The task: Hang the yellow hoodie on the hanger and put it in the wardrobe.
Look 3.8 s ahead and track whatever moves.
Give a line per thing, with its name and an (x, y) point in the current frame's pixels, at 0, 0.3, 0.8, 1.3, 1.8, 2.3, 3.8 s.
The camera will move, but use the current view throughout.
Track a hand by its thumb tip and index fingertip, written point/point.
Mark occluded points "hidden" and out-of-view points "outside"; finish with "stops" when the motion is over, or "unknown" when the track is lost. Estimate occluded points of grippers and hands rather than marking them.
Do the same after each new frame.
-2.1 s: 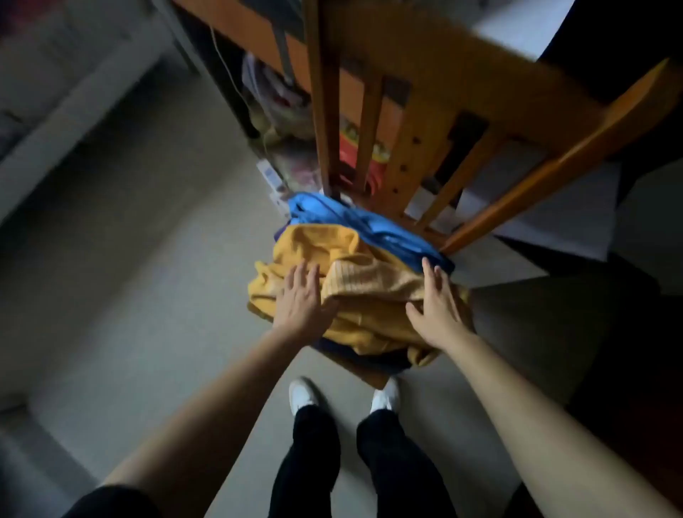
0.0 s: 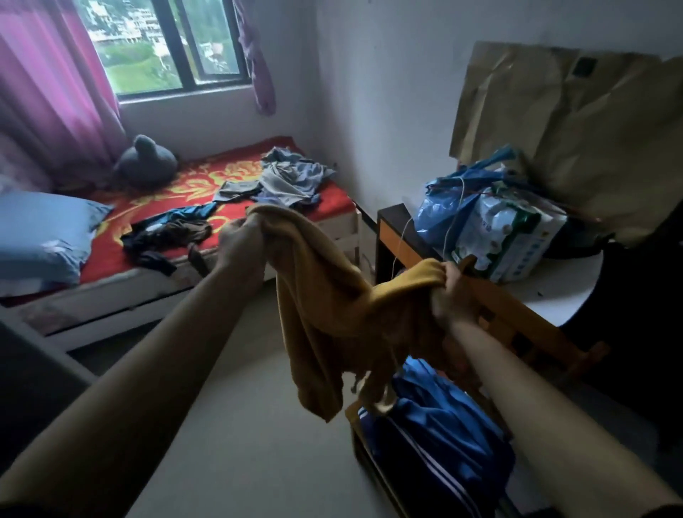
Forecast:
yellow hoodie: (347, 310) (313, 346) (135, 342) outside outside outside outside
left hand: (262, 217)/(270, 217) (240, 306)/(236, 291) (73, 303)/(83, 305) outside outside outside outside
right hand: (435, 278)/(431, 276) (345, 253)/(340, 231) (92, 241)/(83, 248) (7, 331)/(49, 269) outside outside outside

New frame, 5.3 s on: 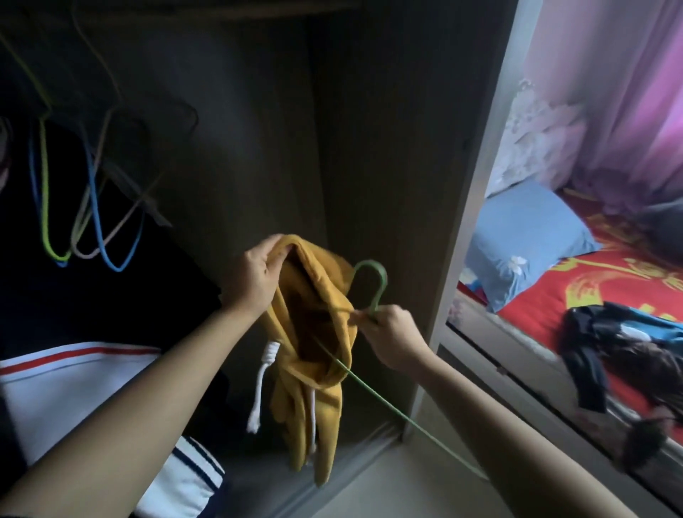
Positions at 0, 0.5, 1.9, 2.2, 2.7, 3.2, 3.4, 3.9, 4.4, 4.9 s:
yellow hoodie: (309, 347) (311, 365) (325, 375) (310, 367) (334, 320) (355, 290) (349, 289) (312, 342) (299, 322) (295, 328)
green wire hanger: (379, 347) (371, 335) (422, 336) (422, 306) (383, 336) (396, 294) (408, 260) (382, 239) (336, 220) (320, 218)
left hand: (287, 246)/(284, 234) (315, 201)/(324, 199) (298, 261)/(309, 260) (297, 270)/(302, 269) (328, 266)/(329, 255) (333, 263)/(326, 227) (327, 237)/(326, 176) (334, 235)/(332, 243) (315, 191)/(303, 208) (310, 213)/(296, 209)
right hand: (353, 313)/(353, 328) (337, 279)/(337, 304) (411, 302)/(410, 317) (404, 267)/(394, 284) (359, 266)/(364, 292) (389, 223)/(380, 244) (385, 225)/(386, 253) (398, 231)/(391, 263) (383, 280)/(427, 249) (355, 322)/(360, 331)

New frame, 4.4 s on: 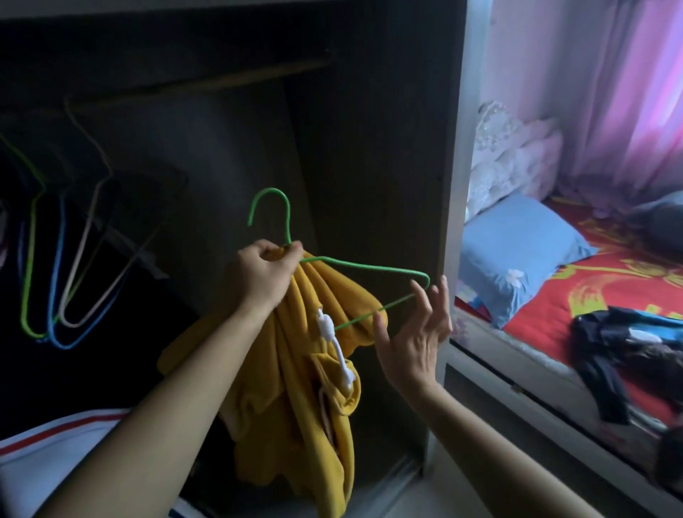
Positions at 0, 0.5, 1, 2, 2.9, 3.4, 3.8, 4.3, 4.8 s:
yellow hoodie: (293, 368) (292, 374) (315, 409) (325, 393) (346, 384) (334, 393) (370, 381) (366, 320) (369, 236)
green wire hanger: (320, 265) (304, 265) (300, 339) (318, 302) (341, 304) (336, 275) (328, 252) (325, 129) (332, 83)
left hand: (298, 239)/(289, 256) (295, 261)/(281, 258) (291, 348)/(291, 322) (284, 296)/(290, 294) (298, 268)/(290, 271) (277, 259)/(273, 276) (290, 290)/(287, 280) (292, 155)/(296, 148) (254, 123)/(237, 75)
right hand: (375, 316)/(413, 281) (352, 360)/(360, 367) (413, 274)/(412, 285) (336, 313)/(337, 306) (358, 318)/(361, 304) (354, 274)/(359, 276) (345, 248)/(358, 247) (353, 128)/(364, 141) (349, 91)/(359, 102)

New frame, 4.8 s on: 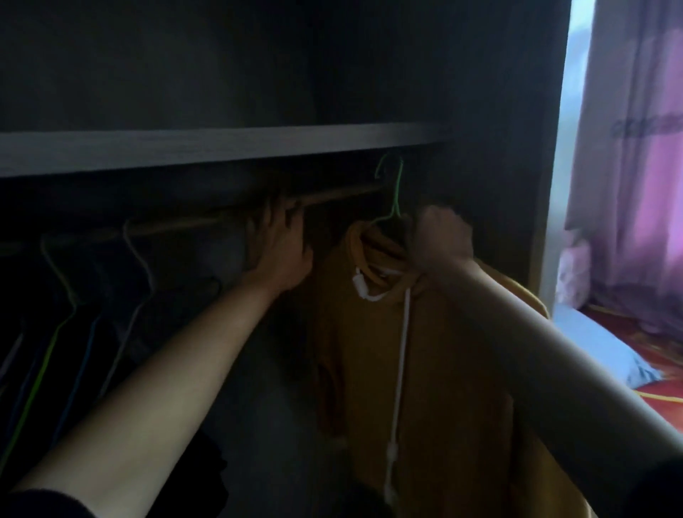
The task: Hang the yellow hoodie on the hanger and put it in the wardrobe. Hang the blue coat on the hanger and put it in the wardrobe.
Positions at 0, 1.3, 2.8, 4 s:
yellow hoodie: (432, 379) (386, 345) stops
green wire hanger: (395, 214) (364, 241) hidden hidden
left hand: (308, 245)/(297, 200) (271, 462)/(255, 425) unknown
right hand: (410, 221)/(419, 230) (372, 468)/(390, 424) unknown

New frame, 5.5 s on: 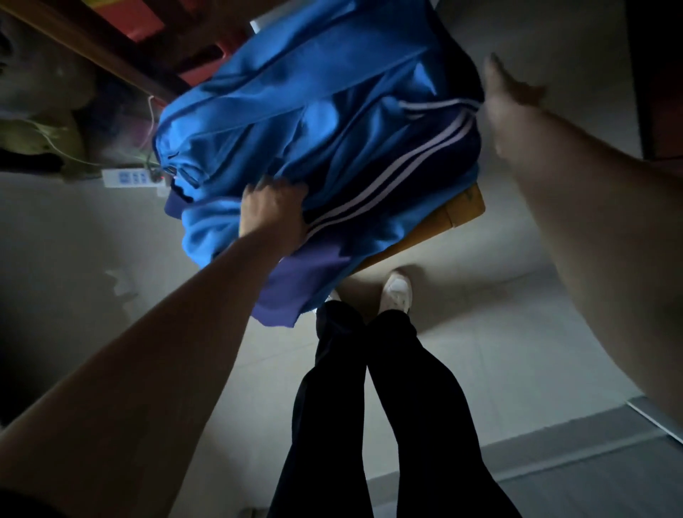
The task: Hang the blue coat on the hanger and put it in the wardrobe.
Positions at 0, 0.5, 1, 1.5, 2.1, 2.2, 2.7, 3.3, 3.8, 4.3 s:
blue coat with white stripes: (326, 155) (317, 147) hidden hidden hidden hidden hidden outside hidden hidden
left hand: (293, 215)/(296, 199) (260, 244)/(252, 221) unknown
right hand: (486, 65)/(519, 94) (488, 70)/(474, 41) unknown

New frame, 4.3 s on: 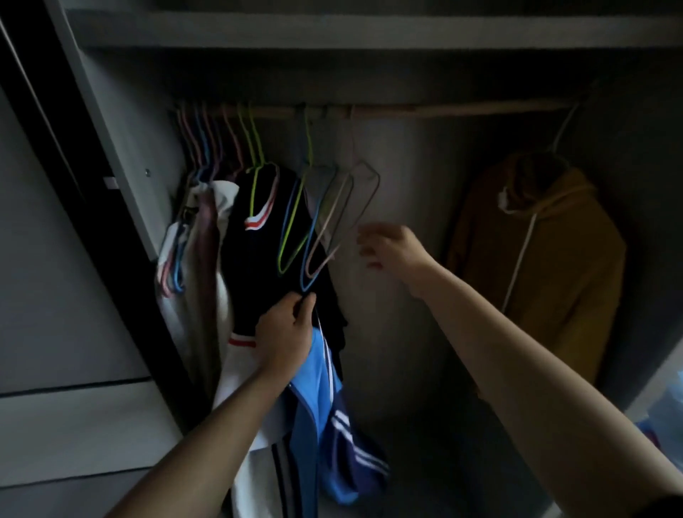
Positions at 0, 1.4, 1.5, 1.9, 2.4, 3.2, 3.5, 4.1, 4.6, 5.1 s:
blue coat with white stripes: (331, 417) (429, 458) (433, 455) (427, 467) (440, 461) (403, 421) (403, 424) (453, 442) (431, 410) (426, 433)
pale pink wire hanger: (344, 214) (485, 436) (486, 446) (492, 421) (504, 441) (481, 437) (458, 381) (500, 367) (522, 337) (508, 332)
left hand: (309, 295)/(303, 318) (447, 319)/(432, 335) (466, 320)/(456, 330) (423, 388)/(415, 351) (411, 348)/(404, 351) (437, 318)/(436, 320) (422, 303)/(423, 292) (466, 340)/(450, 291) (447, 301)/(471, 297) (440, 304)/(461, 302)
right hand: (371, 247)/(362, 255) (444, 400)/(465, 386) (440, 399)/(460, 406) (482, 400)/(491, 410) (494, 415)/(499, 433) (474, 394)/(463, 408) (466, 345)/(451, 361) (501, 331)/(484, 345) (523, 353)/(552, 339) (455, 411)/(460, 398)

